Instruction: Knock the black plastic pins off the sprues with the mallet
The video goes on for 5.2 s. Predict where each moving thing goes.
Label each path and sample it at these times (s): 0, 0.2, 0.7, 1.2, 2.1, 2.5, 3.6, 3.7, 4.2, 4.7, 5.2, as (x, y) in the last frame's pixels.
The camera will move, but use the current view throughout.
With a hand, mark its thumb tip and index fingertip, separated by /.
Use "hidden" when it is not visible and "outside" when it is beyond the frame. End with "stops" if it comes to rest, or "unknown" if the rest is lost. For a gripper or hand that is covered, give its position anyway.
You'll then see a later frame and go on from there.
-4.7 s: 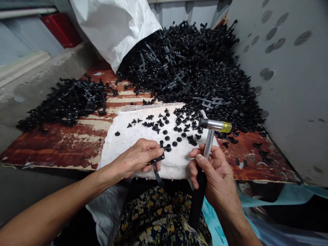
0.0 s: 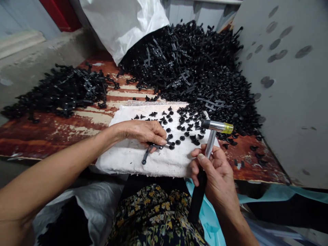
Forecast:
mallet with yellow and black tips: (208, 154) (208, 155) (209, 159) (208, 161) (198, 161) (201, 158) (213, 162) (213, 163) (211, 165) stops
black plastic sprue: (154, 146) (154, 146) (153, 146) (153, 148) (155, 152) (156, 153) (159, 156) (160, 158) (163, 159) stops
left hand: (170, 147)/(156, 148) (170, 147)/(157, 148) (169, 149)/(155, 147) (167, 149)/(154, 150) (169, 150)/(156, 152) (167, 148)/(158, 154) (172, 152)/(159, 157) (172, 153)/(161, 159) (176, 150)/(166, 162) stops
right hand: (198, 151)/(203, 149) (198, 151)/(201, 148) (208, 174)/(208, 144) (207, 175)/(207, 144) (199, 170)/(196, 145) (205, 173)/(200, 145) (204, 160)/(198, 156) (205, 159)/(200, 156) (204, 162)/(199, 159) stops

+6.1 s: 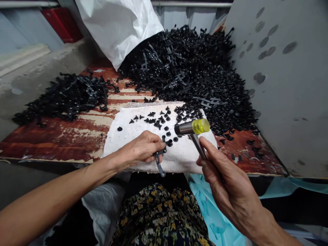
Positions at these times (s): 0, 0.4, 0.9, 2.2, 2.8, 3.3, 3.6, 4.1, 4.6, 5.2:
mallet with yellow and black tips: (202, 154) (193, 150) (202, 151) (197, 150) (187, 145) (206, 144) (206, 144) (206, 144) (202, 149) (205, 144)
black plastic sprue: (159, 153) (158, 151) (158, 152) (179, 159) (169, 152) (167, 137) stops
left hand: (166, 145)/(161, 153) (166, 146)/(159, 153) (166, 146)/(158, 152) (177, 159)/(168, 170) (180, 145)/(167, 146) (169, 133)/(163, 135) (168, 133)/(163, 134) (168, 133)/(163, 134) (168, 131)/(163, 132) (168, 133)/(164, 131)
right hand: (203, 165)/(199, 137) (201, 166)/(189, 140) (203, 164)/(192, 137) (187, 150)/(186, 141) (184, 143)/(182, 138) (202, 141)/(202, 137) (201, 141)/(202, 138) (201, 142)/(202, 138) (203, 156)/(195, 137) (209, 159)/(202, 132)

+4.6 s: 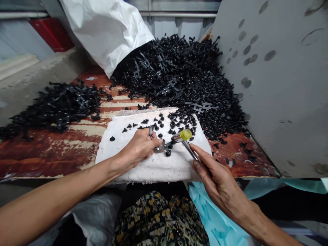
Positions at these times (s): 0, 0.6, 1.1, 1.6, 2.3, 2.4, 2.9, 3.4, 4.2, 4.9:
mallet with yellow and black tips: (196, 157) (197, 153) (207, 154) (201, 157) (197, 156) (197, 156) (197, 157) (197, 156) (197, 156) (190, 153)
black plastic sprue: (160, 147) (159, 146) (159, 147) (159, 148) (155, 154) (155, 153) (155, 152) (153, 152) stops
left hand: (162, 139)/(157, 141) (162, 141)/(157, 140) (162, 140)/(157, 141) (163, 141)/(158, 142) (161, 148)/(153, 153) (161, 146)/(152, 151) (161, 144)/(152, 151) (162, 145)/(151, 149) (161, 144)/(153, 150) (159, 146)/(149, 150)
right hand: (197, 164)/(189, 145) (202, 168)/(193, 142) (205, 168)/(198, 141) (203, 168)/(194, 144) (198, 162)/(191, 145) (198, 162)/(191, 145) (198, 162)/(191, 146) (197, 163)/(192, 146) (198, 162)/(193, 146) (193, 160)/(183, 140)

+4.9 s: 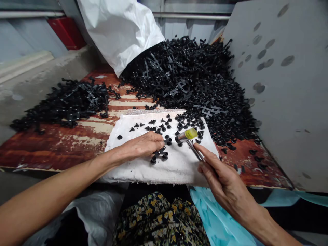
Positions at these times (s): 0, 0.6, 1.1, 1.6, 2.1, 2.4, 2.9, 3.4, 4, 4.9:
mallet with yellow and black tips: (199, 156) (190, 147) (189, 149) (199, 152) (218, 163) (206, 177) (200, 175) (216, 166) stops
black plastic sprue: (159, 152) (159, 152) (158, 152) (167, 161) (181, 151) (178, 155) (178, 161) (160, 151) (159, 148) (158, 147)
left hand: (166, 147)/(156, 151) (166, 147)/(157, 150) (166, 146)/(156, 150) (185, 155)/(163, 157) (176, 144)/(167, 157) (182, 145)/(171, 154) (181, 153)/(173, 166) (172, 144)/(167, 150) (164, 144)/(167, 149) (162, 145)/(157, 144)
right hand: (201, 164)/(192, 143) (198, 160)/(184, 136) (197, 160)/(182, 138) (186, 148)/(187, 147) (200, 160)/(202, 162) (196, 176)/(194, 181) (190, 174)/(189, 177) (203, 158)/(201, 159) stops

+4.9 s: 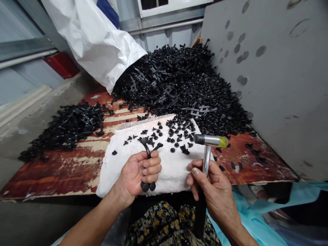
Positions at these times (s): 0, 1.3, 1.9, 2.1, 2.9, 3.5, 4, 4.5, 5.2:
black plastic sprue: (149, 158) (158, 157) (159, 158) (159, 158) (169, 158) (169, 159) stops
left hand: (153, 155)/(147, 156) (159, 153)/(164, 155) (161, 152)/(165, 155) (162, 152)/(166, 156) (173, 152)/(162, 162) (173, 153)/(162, 163) (174, 154)/(163, 164) stops

